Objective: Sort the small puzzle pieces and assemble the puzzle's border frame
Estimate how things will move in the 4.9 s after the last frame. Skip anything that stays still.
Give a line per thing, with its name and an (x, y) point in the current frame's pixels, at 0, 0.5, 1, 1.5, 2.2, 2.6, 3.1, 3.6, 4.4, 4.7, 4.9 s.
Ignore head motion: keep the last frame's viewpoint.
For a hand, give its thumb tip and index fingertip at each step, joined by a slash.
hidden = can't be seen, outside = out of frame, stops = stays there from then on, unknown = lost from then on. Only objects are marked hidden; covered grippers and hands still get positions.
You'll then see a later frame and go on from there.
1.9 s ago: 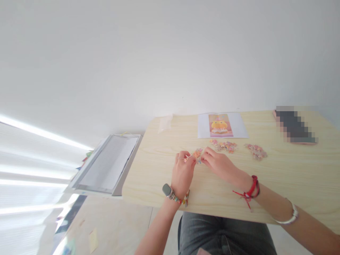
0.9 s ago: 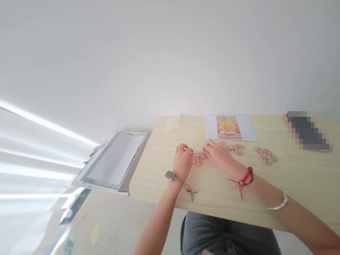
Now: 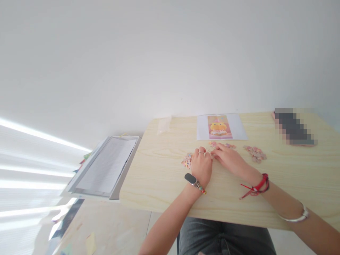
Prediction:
small orange-pink puzzle piece: (212, 156) (216, 161) (219, 174) (219, 173) (191, 156) (187, 156) hidden hidden hidden hidden hidden
small yellow puzzle piece: hidden hidden hidden hidden hidden hidden hidden (207, 151) (216, 160) (213, 161) (211, 163)
left hand: (208, 157)/(210, 160) (213, 163)/(213, 167) (213, 173)/(214, 170) (215, 172)/(215, 174) (186, 157)/(187, 156) (182, 158)/(184, 157) (200, 153)/(201, 153) (202, 151)/(204, 153) (209, 159)/(211, 162) (205, 161)/(208, 163) (205, 162)/(208, 164)
right hand: (216, 156)/(213, 157) (221, 160)/(219, 163) (227, 172)/(221, 170) (224, 170)/(223, 174) (198, 154)/(196, 156) (194, 155)/(193, 156) (220, 155)/(216, 154) (214, 151)/(211, 154) (219, 158)/(218, 163) (218, 161)/(216, 164) (217, 163)/(215, 166)

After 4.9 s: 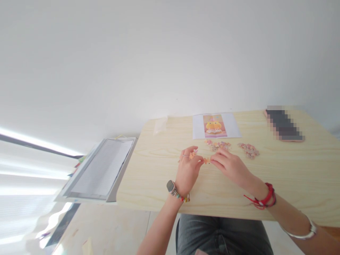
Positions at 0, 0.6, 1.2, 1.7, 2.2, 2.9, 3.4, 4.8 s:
small yellow puzzle piece: (207, 161) (200, 159) (193, 155) hidden hidden hidden hidden hidden
left hand: (202, 161)/(204, 162) (194, 159)/(196, 159) (173, 161)/(174, 157) (201, 151)/(204, 149) (205, 150)/(210, 148) (210, 163)/(210, 162) (212, 163)/(212, 163) (200, 157)/(201, 156)
right hand: (212, 161)/(211, 164) (205, 158)/(204, 162) (197, 152)/(198, 155) (224, 153)/(221, 154) (217, 150)/(217, 151) (218, 161)/(218, 165) (219, 164)/(218, 165) (216, 156)/(214, 157)

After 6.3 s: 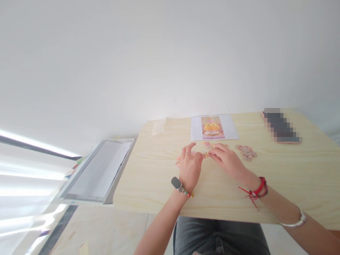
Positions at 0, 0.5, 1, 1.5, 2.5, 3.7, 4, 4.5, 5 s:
small yellow-orange patterned puzzle piece: (206, 155) (185, 159) hidden hidden hidden hidden hidden hidden hidden
small pink-white puzzle piece: hidden hidden hidden (222, 150) (183, 159) hidden hidden hidden hidden
small orange puzzle piece with dark spot: hidden hidden hidden hidden hidden (217, 148) (216, 148) (204, 156) (189, 158)
left hand: (202, 156)/(202, 158) (181, 160)/(183, 161) (199, 158)/(201, 156) (216, 151)/(218, 148) (178, 161)/(179, 162) (213, 149)/(215, 149) (208, 150)/(212, 148) (199, 156)/(201, 157) (183, 157)/(184, 158)
right hand: (211, 155)/(208, 157) (189, 157)/(189, 160) (220, 152)/(217, 155) (227, 150)/(222, 147) (188, 159)/(187, 160) (221, 149)/(221, 149) (222, 147)/(222, 148) (210, 158)/(207, 157) (192, 155)/(193, 157)

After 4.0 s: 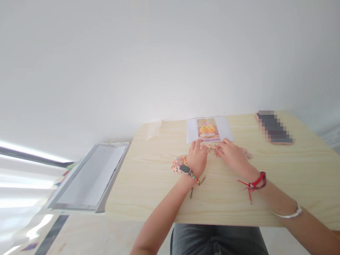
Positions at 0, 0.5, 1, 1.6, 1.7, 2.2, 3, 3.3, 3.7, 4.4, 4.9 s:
small orange puzzle piece with dark spot: (212, 150) (201, 159) (185, 161) hidden hidden hidden hidden hidden hidden hidden hidden
small mauve puzzle piece: hidden hidden hidden hidden hidden hidden (215, 152) (214, 153) (216, 153) (241, 154) hidden
left hand: (204, 152)/(208, 150) (195, 159)/(197, 160) (179, 160)/(181, 161) (189, 158)/(190, 158) (195, 159)/(196, 158) (211, 152)/(215, 152) (210, 153)/(211, 153) (210, 153)/(210, 154) (211, 154)/(213, 153) (235, 152)/(236, 152) (201, 160)/(203, 157)
right hand: (218, 149)/(218, 150) (206, 160)/(204, 160) (189, 158)/(189, 160) (199, 156)/(196, 157) (211, 155)/(207, 154) (226, 154)/(223, 153) (218, 155)/(216, 153) (217, 155)/(216, 155) (221, 155)/(218, 153) (249, 155)/(244, 154) (224, 152)/(222, 152)

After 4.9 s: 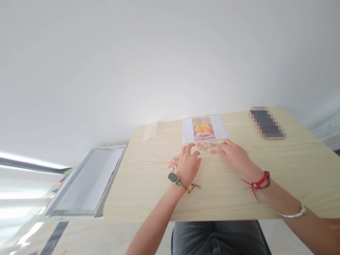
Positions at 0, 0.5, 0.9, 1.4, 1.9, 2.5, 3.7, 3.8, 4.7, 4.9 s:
small pink puzzle piece: hidden hidden (216, 153) (219, 155) (223, 156) (235, 146) hidden hidden hidden hidden
left hand: (198, 159)/(199, 155) (205, 157)/(206, 154) (212, 155)/(213, 155) (214, 156)/(215, 156) (217, 156)/(218, 157) (229, 146)/(229, 147) (198, 153)/(199, 148) (199, 154)/(199, 148) (213, 148)/(213, 148) (213, 147)/(214, 147)
right hand: (220, 150)/(218, 150) (222, 148)/(221, 151) (219, 152)/(218, 158) (221, 154)/(220, 158) (227, 158)/(225, 158) (239, 147)/(237, 149) (219, 146)/(219, 148) (219, 146)/(219, 147) (219, 149)/(222, 150) (221, 148)/(223, 149)

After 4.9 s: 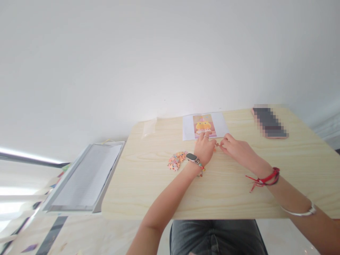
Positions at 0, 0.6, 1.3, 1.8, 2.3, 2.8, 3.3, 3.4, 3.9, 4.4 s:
small orange patterned puzzle piece: (217, 145) (205, 154) (188, 155) hidden hidden hidden hidden hidden hidden hidden
small orange puzzle piece: hidden hidden hidden (214, 150) (214, 149) (196, 157) (188, 157) hidden hidden hidden
left hand: (214, 145)/(215, 145) (200, 155)/(200, 157) (183, 156)/(184, 154) (201, 154)/(203, 152) (211, 149)/(211, 150) (192, 157)/(193, 159) (183, 161)/(186, 160) (185, 161)/(188, 158) (200, 158)/(201, 156) (207, 157)/(209, 150)
right hand: (222, 146)/(224, 147) (211, 155)/(211, 156) (195, 153)/(196, 155) unknown

